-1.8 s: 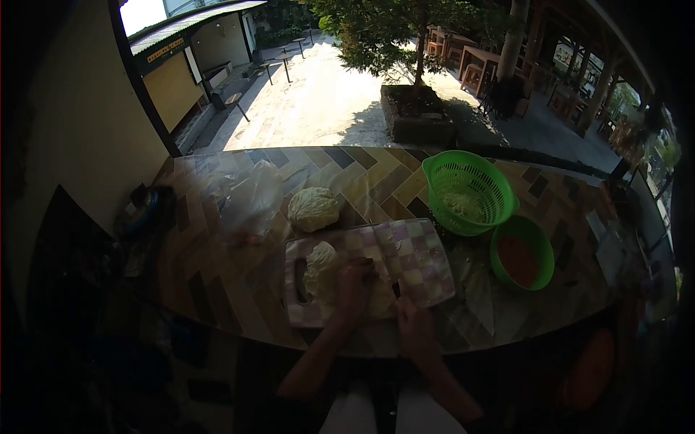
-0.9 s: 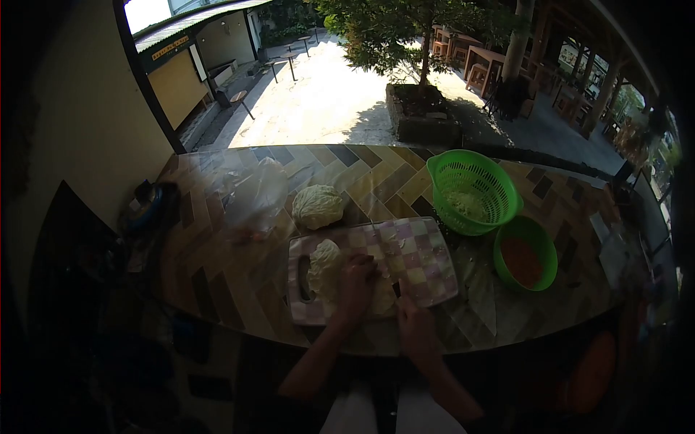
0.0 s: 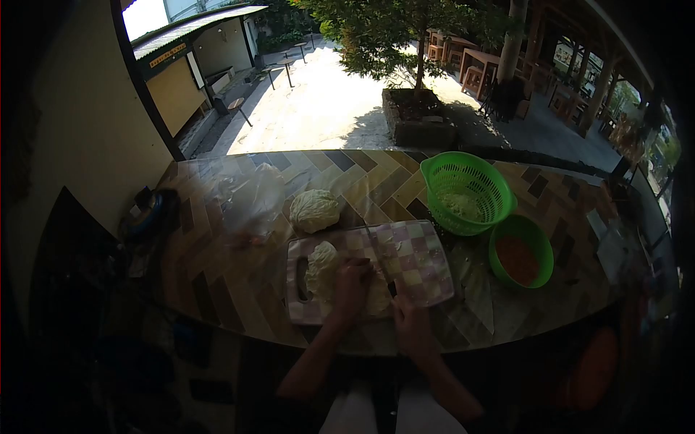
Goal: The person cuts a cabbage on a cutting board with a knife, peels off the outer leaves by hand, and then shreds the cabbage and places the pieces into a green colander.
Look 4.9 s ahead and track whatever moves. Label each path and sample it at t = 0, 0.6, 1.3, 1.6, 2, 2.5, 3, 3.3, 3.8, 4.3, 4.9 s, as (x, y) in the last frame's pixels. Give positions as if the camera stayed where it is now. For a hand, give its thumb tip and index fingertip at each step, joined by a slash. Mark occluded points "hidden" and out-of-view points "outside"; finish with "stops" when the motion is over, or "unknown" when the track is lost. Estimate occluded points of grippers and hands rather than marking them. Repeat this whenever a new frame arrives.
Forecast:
right hand: (394, 303)/(397, 281) (391, 305)/(393, 285) (387, 309)/(391, 284) (395, 305)/(397, 283) (388, 318)/(392, 294) (394, 309)/(397, 287) (400, 309)/(404, 288) (396, 316)/(400, 294) (396, 316)/(398, 292) (398, 302)/(400, 279) (388, 306)/(391, 281)

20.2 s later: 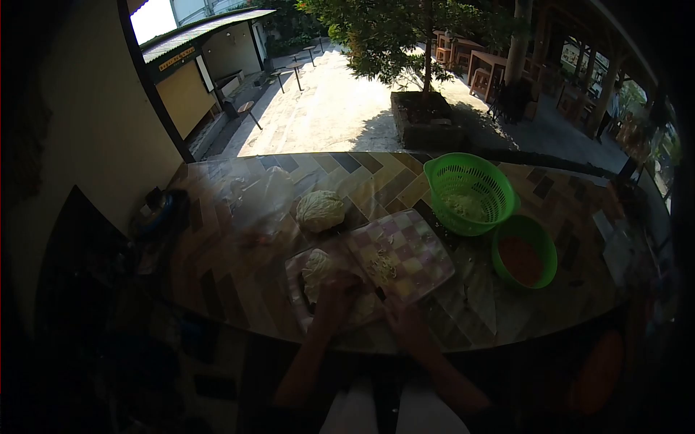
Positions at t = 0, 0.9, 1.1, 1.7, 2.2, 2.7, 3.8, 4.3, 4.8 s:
kitchen knife: (367, 275) (366, 278) (365, 279) (364, 278) (365, 274) (369, 276) (374, 270) (387, 264) (398, 274)
left hand: (360, 289)/(361, 283) (360, 287)/(360, 282) (360, 286)/(360, 281) (360, 286)/(357, 279) (361, 286)/(357, 280) (362, 285)/(358, 276) (362, 285)/(357, 278) (374, 278)/(369, 271) (407, 267)/(361, 234)
right hand: (383, 308)/(385, 289) (386, 310)/(386, 291) (387, 314)/(387, 296) (384, 310)/(384, 292) (383, 307)/(384, 289) (392, 309)/(392, 289) (391, 301)/(391, 282) (410, 306)/(411, 281) (427, 311)/(424, 288)

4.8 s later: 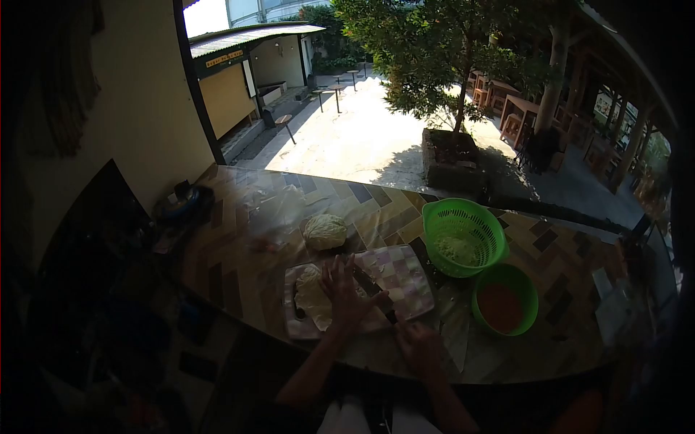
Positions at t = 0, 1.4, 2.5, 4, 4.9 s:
kitchen knife: (377, 297) (404, 293) (408, 300) (407, 306) (402, 306)
shredded cabbage: (369, 289) (455, 247) stops
left hand: (387, 293)/(352, 257) (369, 267)/(375, 260) (370, 271)/(374, 269) (368, 285)/(369, 275) (372, 301)/(377, 293)
right hand: (397, 335)/(397, 314) (423, 329)/(428, 317) (424, 334)/(429, 323) (422, 340)/(427, 328) (418, 341)/(422, 329)

